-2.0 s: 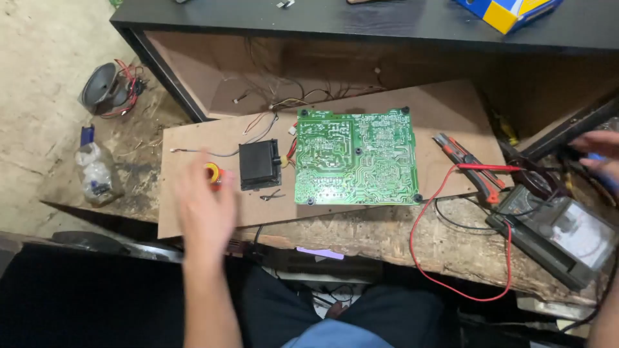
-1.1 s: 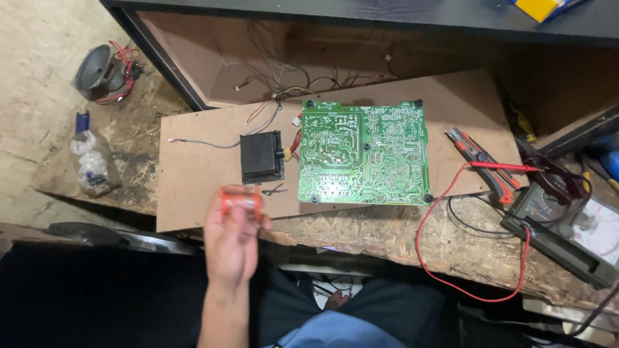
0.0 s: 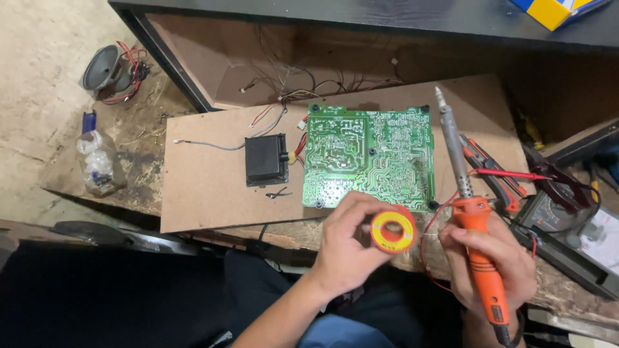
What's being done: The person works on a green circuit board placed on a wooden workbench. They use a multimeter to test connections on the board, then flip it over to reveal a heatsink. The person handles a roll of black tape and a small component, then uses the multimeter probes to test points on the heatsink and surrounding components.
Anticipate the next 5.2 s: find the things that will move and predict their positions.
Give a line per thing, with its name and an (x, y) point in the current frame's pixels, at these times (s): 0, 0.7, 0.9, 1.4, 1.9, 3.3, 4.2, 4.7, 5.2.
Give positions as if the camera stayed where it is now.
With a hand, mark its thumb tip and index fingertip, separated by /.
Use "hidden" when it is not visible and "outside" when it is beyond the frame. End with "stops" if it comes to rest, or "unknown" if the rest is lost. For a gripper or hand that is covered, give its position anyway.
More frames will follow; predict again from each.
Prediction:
orange and yellow solder spool: (393, 230) (375, 137) (378, 139) (382, 138) (388, 137) (215, 165) stops
orange soldering iron: (472, 215) (493, 203) (489, 202) (485, 200) (486, 200) outside hidden hidden hidden
green circuit board with heatsinks: (369, 158) (369, 158) (369, 158) (369, 158) (369, 158) (369, 158) (369, 158) (455, 209) (387, 171)
left hand: (408, 243)/(392, 214) (380, 149)/(367, 126) (381, 148)/(370, 125) (380, 149)/(375, 124) (381, 145)/(378, 123) (235, 168)/(201, 155) (285, 178)/(277, 157) (371, 301)/(381, 296) (344, 230)/(369, 229)
right hand: (440, 232)/(457, 232) (489, 198)/(495, 185) (484, 195)/(490, 184) (478, 194)/(483, 183) (481, 192)/(484, 183) outside (517, 174)/(503, 165) (526, 197)/(490, 169) (443, 117)/(423, 123)

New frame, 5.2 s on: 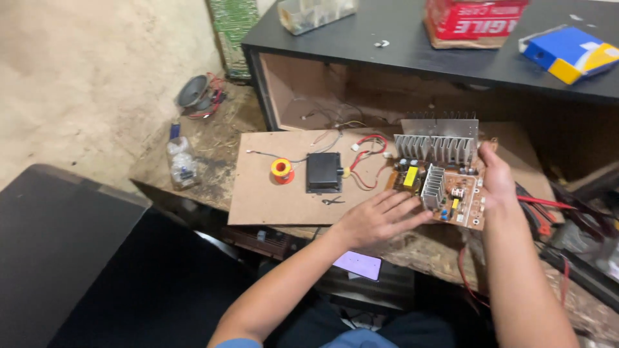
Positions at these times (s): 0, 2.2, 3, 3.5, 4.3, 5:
green circuit board with heatsinks: (437, 176) (445, 156) stops
blue and yellow tape box: (571, 53) (415, 168) (380, 173) (384, 183) (367, 173) (324, 134)
roll of black tape: hidden hidden hidden (428, 174) (492, 242) (472, 239)
grey cable with white connector: (300, 159) (379, 159) (360, 133) (356, 148) (353, 160) (351, 171)
left hand: (403, 218)/(427, 213) (374, 189)/(391, 180) (358, 156)/(359, 147) (365, 174)/(359, 166) (346, 175)/(342, 169) (339, 214)/(351, 204)
right hand: (480, 142)/(463, 146) (413, 201)/(437, 156) (387, 179)/(389, 166) (434, 191)/(448, 181) (511, 249)/(523, 242) (492, 238)/(491, 226)

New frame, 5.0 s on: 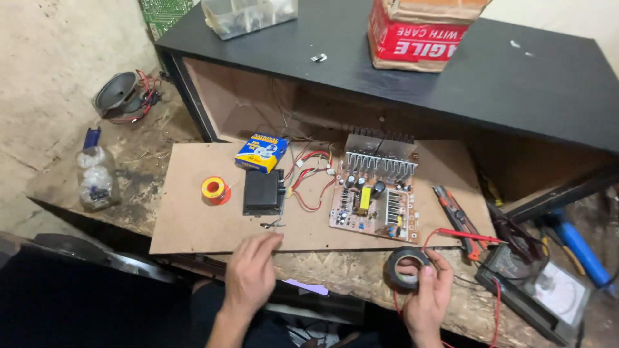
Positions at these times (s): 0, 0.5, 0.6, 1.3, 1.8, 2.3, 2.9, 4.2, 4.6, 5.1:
roll of black tape: (409, 268) (398, 267) (384, 262) (323, 199) (318, 197) (313, 192) (308, 196) (311, 198) (307, 197) (318, 211)
grey cable with white connector: (284, 198) (286, 206) (286, 208) (283, 167) (283, 170) (288, 172) (285, 173) (284, 175) (283, 174) (284, 182)
left hand: (267, 250)/(281, 238) (306, 263)/(314, 256) (315, 259)/(318, 252) (289, 192)/(302, 191) (310, 206)/(311, 194) (307, 202)/(309, 194) (310, 201)/(312, 199) (309, 200)/(312, 199) (305, 199)/(309, 197) (316, 225)/(313, 219)
right hand: (427, 268)/(428, 253) (415, 265)/(421, 252) (402, 255)/(407, 240) (332, 209)/(341, 190) (332, 204)/(328, 180) (326, 201)/(326, 193) (320, 204)/(319, 204) (330, 202)/(328, 203) (323, 200)/(321, 200) (343, 200)/(338, 201)

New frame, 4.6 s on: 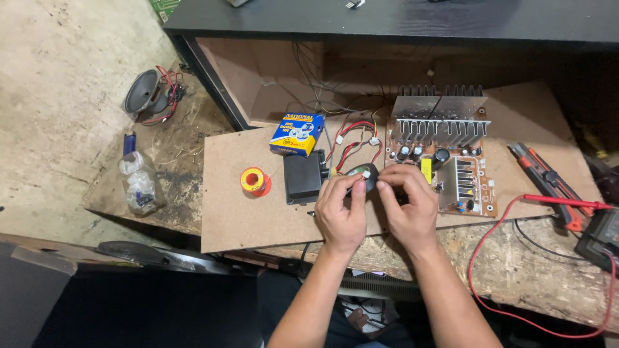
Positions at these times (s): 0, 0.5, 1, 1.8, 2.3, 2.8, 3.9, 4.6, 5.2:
roll of black tape: (363, 178) (376, 193) (372, 206) (358, 184) (377, 177) (363, 174) (377, 169) (377, 164) (377, 164)
grey cable with white connector: (331, 155) (333, 163) (346, 158) (342, 157) (330, 149) (333, 149) (327, 162) (331, 159) (331, 155)
strip of black tape: hidden hidden hidden hidden hidden hidden (461, 204) (392, 182) (393, 183)
left hand: (362, 181)/(365, 178) (378, 209)/(372, 203) (372, 191)/(374, 184) (374, 199)/(362, 187) (383, 186)/(380, 181) (380, 189)/(373, 180) (388, 215)/(370, 169) (368, 191)/(373, 189) (372, 192)/(373, 190)
right hand: (382, 179)/(379, 179) (406, 177)/(400, 178) (406, 182)/(401, 183) (378, 190)/(383, 178) (399, 169)/(400, 173) (383, 184)/(401, 169) (430, 201)/(433, 196) (378, 186)/(390, 169) (381, 183)/(395, 172)

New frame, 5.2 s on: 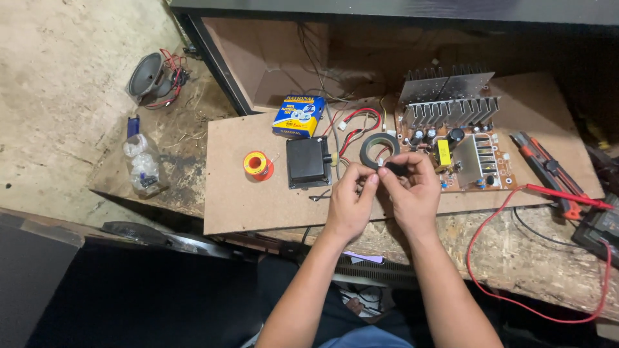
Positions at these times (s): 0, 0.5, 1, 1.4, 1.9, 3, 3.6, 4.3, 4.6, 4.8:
strip of black tape: (396, 169) (399, 175) (399, 178) (399, 180) (396, 179) (396, 180) (378, 175) stops
left hand: (375, 177)/(376, 176) (375, 172)/(379, 169) (376, 172)/(383, 163) (374, 174)/(374, 171) (372, 179)/(370, 163) (369, 178)/(370, 177) (370, 168)/(370, 162) (374, 171)/(372, 165) stops
right hand: (384, 168)/(398, 158) (382, 172)/(403, 163) (380, 177)/(404, 166) (379, 180)/(403, 170) (381, 179)/(404, 168) (382, 178)/(404, 170) (387, 172)/(390, 166) (386, 170)/(397, 156) stops

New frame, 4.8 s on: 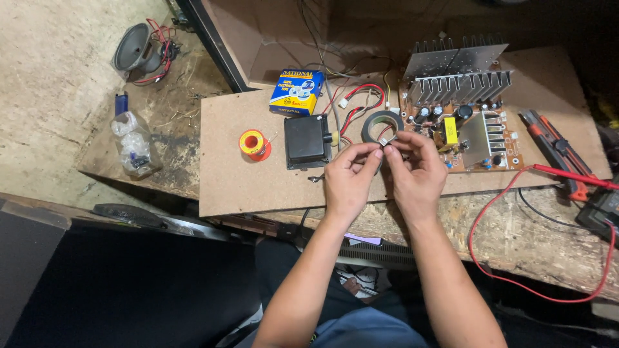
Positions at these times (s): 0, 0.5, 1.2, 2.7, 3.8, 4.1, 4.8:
left hand: (378, 152)/(378, 146) (377, 153)/(378, 149) (381, 155)/(379, 149) (366, 155)/(364, 153) (366, 155)/(370, 154) (370, 156)/(369, 150) (369, 157)/(372, 155)
right hand: (389, 146)/(399, 134) (389, 150)/(404, 128) (392, 150)/(405, 127) (379, 151)/(379, 147) stops

